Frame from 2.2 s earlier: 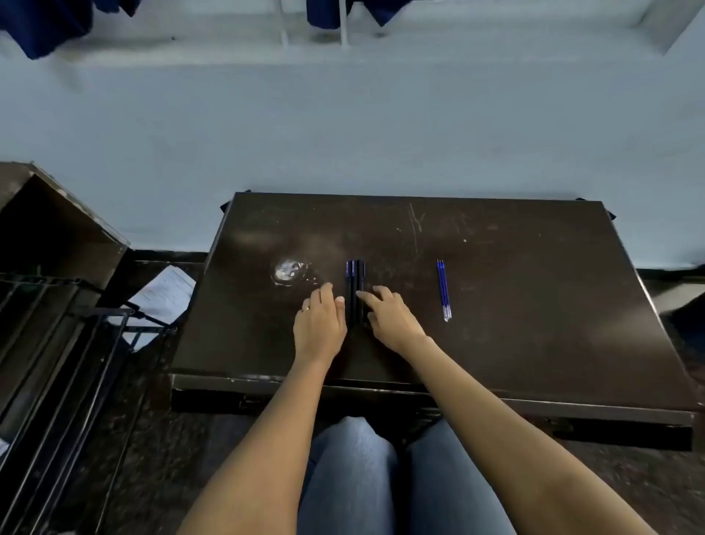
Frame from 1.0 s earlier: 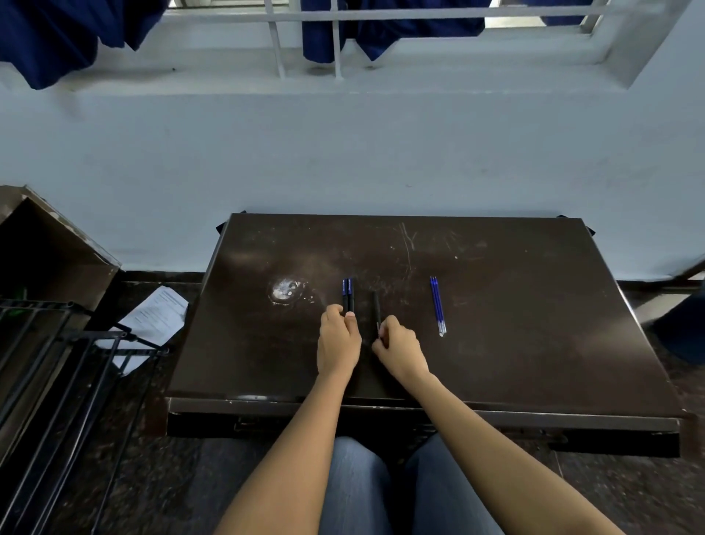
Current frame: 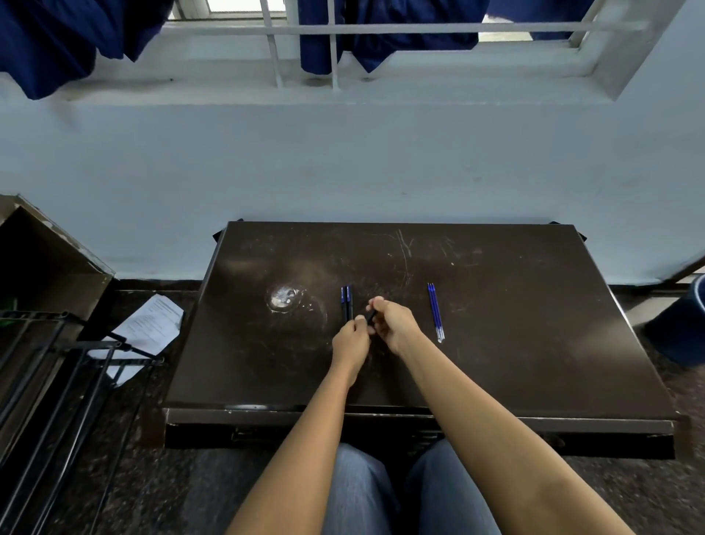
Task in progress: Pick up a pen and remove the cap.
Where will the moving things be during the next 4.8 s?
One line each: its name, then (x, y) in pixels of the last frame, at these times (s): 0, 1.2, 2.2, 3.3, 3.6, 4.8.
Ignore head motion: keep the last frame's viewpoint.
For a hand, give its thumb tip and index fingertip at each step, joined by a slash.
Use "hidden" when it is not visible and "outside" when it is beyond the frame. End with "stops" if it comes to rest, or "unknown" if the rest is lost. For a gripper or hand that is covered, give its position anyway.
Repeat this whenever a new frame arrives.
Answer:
black pen barrel: (362, 324) (364, 333) (363, 350) (355, 353) (354, 354) (349, 328)
black pen cap: (372, 313) hidden hidden hidden hidden (375, 331)
blue-tipped pen grip section: hidden (377, 310) (373, 307) (364, 319) (369, 307) hidden
blue ink cartridge: hidden hidden hidden hidden (362, 325) (357, 280)
left hand: (361, 315)/(374, 330) (368, 332)/(375, 347) (367, 323)/(385, 335) (361, 327)/(374, 329) (361, 331)/(371, 329) (354, 304)/(364, 299)
right hand: (375, 305)/(366, 306) (372, 313)/(369, 315) (371, 310)/(360, 303) (363, 307)/(358, 308) (372, 312)/(361, 300) (350, 295)/(349, 294)

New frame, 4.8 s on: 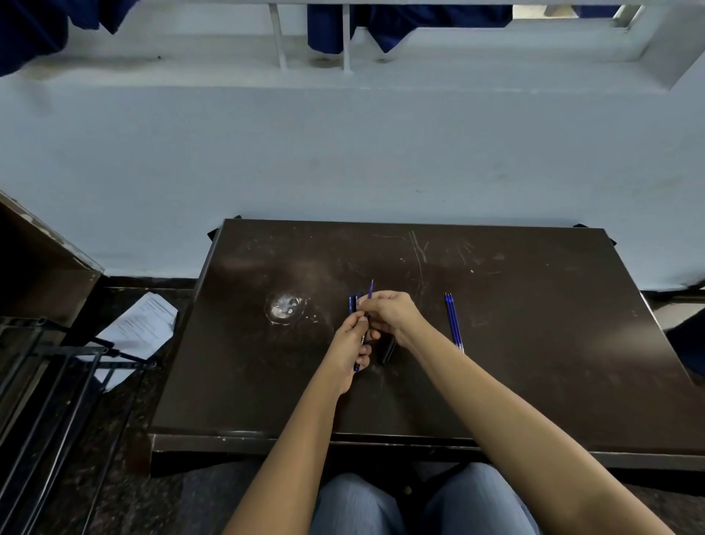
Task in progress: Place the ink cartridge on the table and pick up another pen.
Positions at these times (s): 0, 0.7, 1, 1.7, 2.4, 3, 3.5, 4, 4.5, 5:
black pen barrel: (360, 346) (355, 332) (356, 334) (357, 338) (366, 348) (374, 365) (376, 365) (364, 370) (344, 370) (343, 367)
blue ink cartridge: (370, 293) (359, 272) (360, 273) (362, 270) (373, 272) stops
blue ink cartridge: (452, 321) (452, 321) (452, 321) (452, 321) (452, 321) (455, 327) (412, 307) (396, 318) (349, 339) (349, 338)
left hand: (366, 320)/(377, 314) (357, 305)/(370, 301) (357, 307)/(370, 302) (358, 313)/(372, 307) (371, 322)/(385, 319) (380, 336)/(396, 337) (385, 355)/(404, 362) (369, 356)/(388, 362) (345, 356)/(362, 355) (343, 356)/(359, 355)
right hand: (361, 308)/(359, 307) (375, 272)/(361, 270) (373, 269)/(363, 266) (375, 268)/(365, 265) (448, 308)/(459, 317) (452, 327)/(466, 334) (410, 315)/(407, 314) (393, 329)/(388, 327) (386, 330)/(384, 328) (368, 333)/(371, 326)

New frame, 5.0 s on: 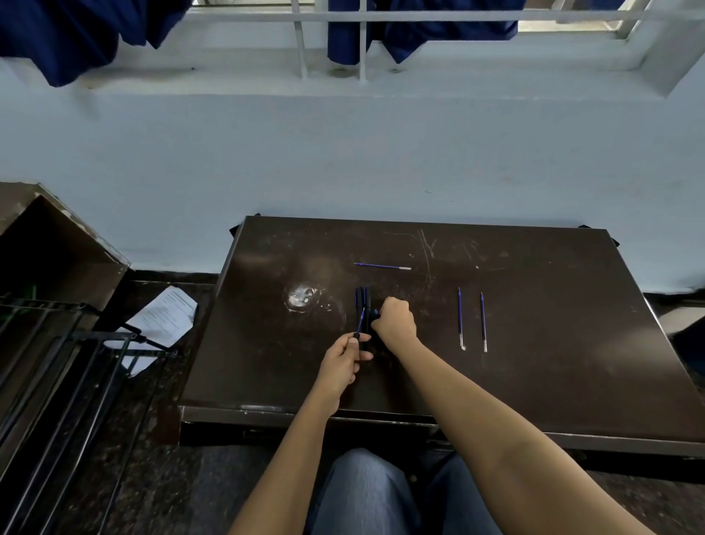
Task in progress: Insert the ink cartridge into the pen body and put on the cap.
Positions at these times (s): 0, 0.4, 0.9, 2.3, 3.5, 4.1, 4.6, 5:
black pen barrel: (355, 350) (357, 350) (378, 360) (398, 411) (410, 457) (413, 453) (401, 482) (406, 466)
blue-tipped pen grip section: (376, 315) (393, 294) (421, 309) (439, 403) (448, 444) (454, 449) (445, 445) (443, 438)
blue ink cartridge: (360, 325) (363, 327) (392, 337) hidden hidden hidden hidden hidden
left hand: (354, 340)/(369, 339) (356, 341)/(368, 329) (383, 350)/(399, 336) (407, 409)/(419, 405) (409, 441)/(426, 446) (429, 457)/(431, 445) (419, 444)/(434, 444) (417, 436)/(436, 443)
right hand: (378, 321)/(381, 315) (388, 298)/(387, 299) (413, 306)/(411, 304) (423, 384)/(419, 394) (428, 421)/(429, 442) (431, 424)/(430, 443) (423, 425)/(431, 445) (420, 421)/(435, 448)

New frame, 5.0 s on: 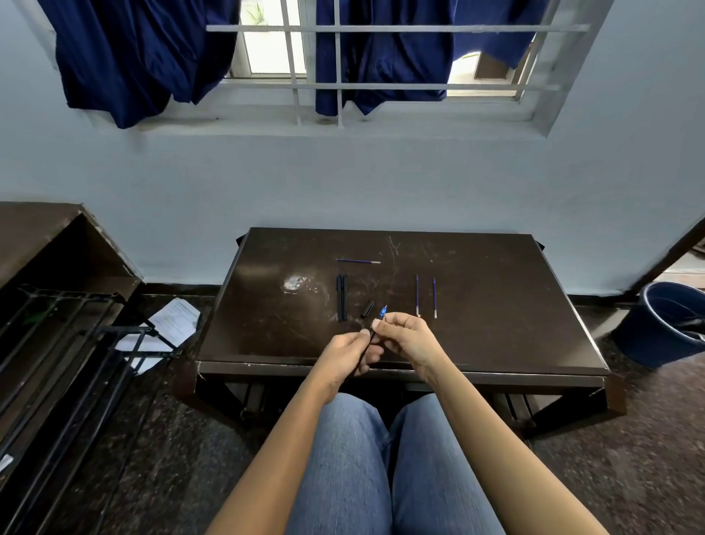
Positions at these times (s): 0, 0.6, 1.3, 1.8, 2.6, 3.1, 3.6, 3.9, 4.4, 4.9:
black pen barrel: (362, 351) (357, 347) (348, 316) (339, 315) (353, 310) (351, 303) (352, 305) (355, 301) (366, 296) (371, 288)
black pen cap: (368, 309) (368, 309) (368, 309) (366, 306) (371, 287) (357, 290) (356, 296) (356, 291) (366, 286) (371, 279)
blue-tipped pen grip section: (380, 317) (372, 313) (359, 302) (345, 305) (360, 299) hidden hidden hidden hidden hidden
left hand: (369, 331)/(383, 340) (367, 329)/(382, 338) (350, 316)/(361, 327) (338, 317)/(351, 325) (354, 313)/(369, 322) (352, 299)/(361, 303) (351, 305)/(367, 317) (357, 313)/(363, 312) (366, 314)/(353, 309) (351, 319)/(339, 315)
right hand: (371, 324)/(379, 332) (375, 317)/(360, 312) (352, 304)/(350, 309) (362, 311)/(362, 305) (373, 285)/(376, 277) (359, 289)/(355, 279) (355, 298)/(353, 289) (362, 294)/(366, 289) (364, 300)/(367, 301) (373, 293)/(373, 298)

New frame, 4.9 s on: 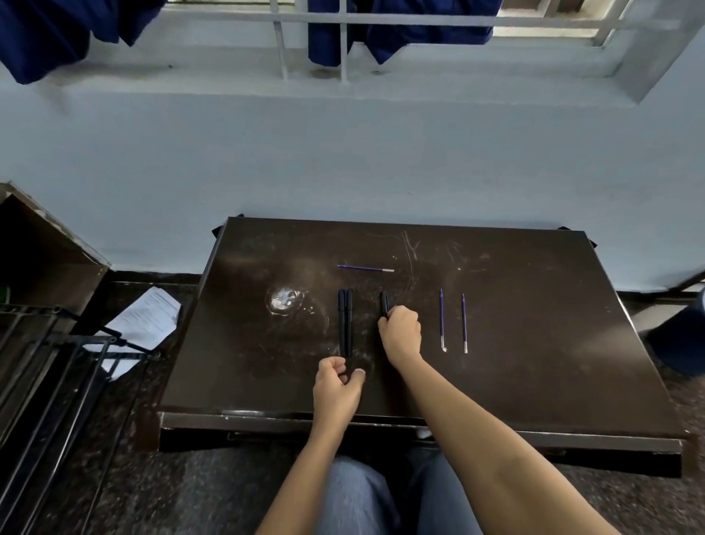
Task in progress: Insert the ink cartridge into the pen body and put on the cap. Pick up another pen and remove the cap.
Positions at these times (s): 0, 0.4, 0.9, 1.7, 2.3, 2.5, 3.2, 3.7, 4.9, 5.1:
black pen barrel: (349, 323) (349, 323) (355, 324) (351, 345) (343, 375) (333, 380) (330, 378) (345, 371) (373, 394) (372, 414)
black pen cap: (349, 299) (349, 299) (353, 306) (360, 326) (371, 311) (378, 325) hidden hidden hidden hidden
blue-tipped pen grip section: hidden hidden hidden hidden (348, 359) (335, 362) (339, 360) (357, 350) (397, 368) (393, 374)
left hand: (359, 368)/(343, 357) (359, 369)/(345, 357) (347, 375)/(335, 366) (346, 346)/(363, 359) (356, 368)/(359, 383) (337, 381)/(345, 383) (338, 376)/(347, 374) (343, 368)/(358, 385) (382, 389)/(389, 418) (377, 382)/(383, 421)
right hand: (387, 321)/(385, 326) (375, 311)/(379, 314) (355, 342)/(358, 341) (351, 325)/(350, 339) (377, 310)/(366, 308) (373, 325)/(379, 327) (356, 342)/(367, 329) (343, 350)/(345, 357) (384, 369)/(378, 371) (384, 372)/(376, 382)

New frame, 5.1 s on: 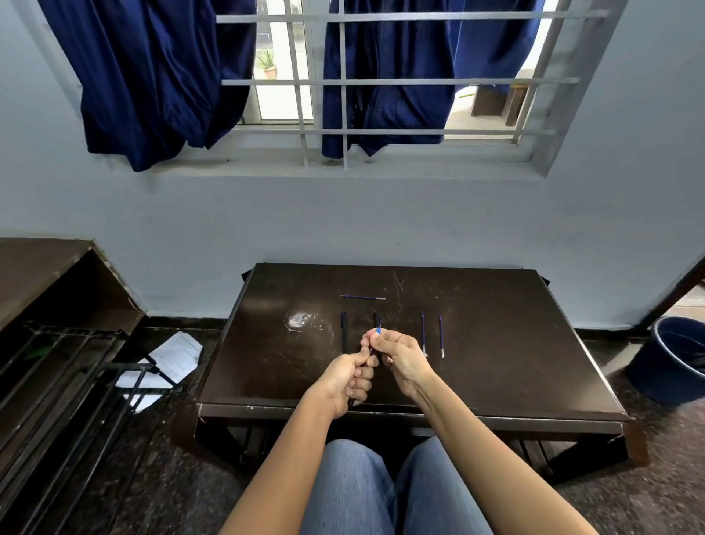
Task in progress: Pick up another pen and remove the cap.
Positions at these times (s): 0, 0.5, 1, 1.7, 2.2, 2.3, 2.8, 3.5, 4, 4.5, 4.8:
black pen barrel: (363, 366) (364, 364) (361, 373) (359, 373) (363, 367) (363, 367) (362, 366) (353, 359) (344, 353) (341, 352) (348, 347)
left hand: (367, 345)/(370, 363) (361, 363)/(367, 379) (370, 346)/(373, 359) (366, 342)/(382, 358) (364, 346)/(378, 358) (364, 347)/(376, 356) (364, 347)/(374, 354) (353, 343)/(366, 344) (342, 341)/(354, 342) (339, 338)/(349, 339) (348, 333)/(358, 336)
right hand: (371, 335)/(365, 340) (368, 349)/(365, 351) (373, 337)/(368, 332) (377, 346)/(369, 333) (378, 346)/(370, 330) (377, 343)/(369, 334) (375, 346)/(368, 334) (369, 327)/(367, 321) (368, 339)/(368, 334) (354, 331)/(351, 337) (350, 331)/(345, 329)

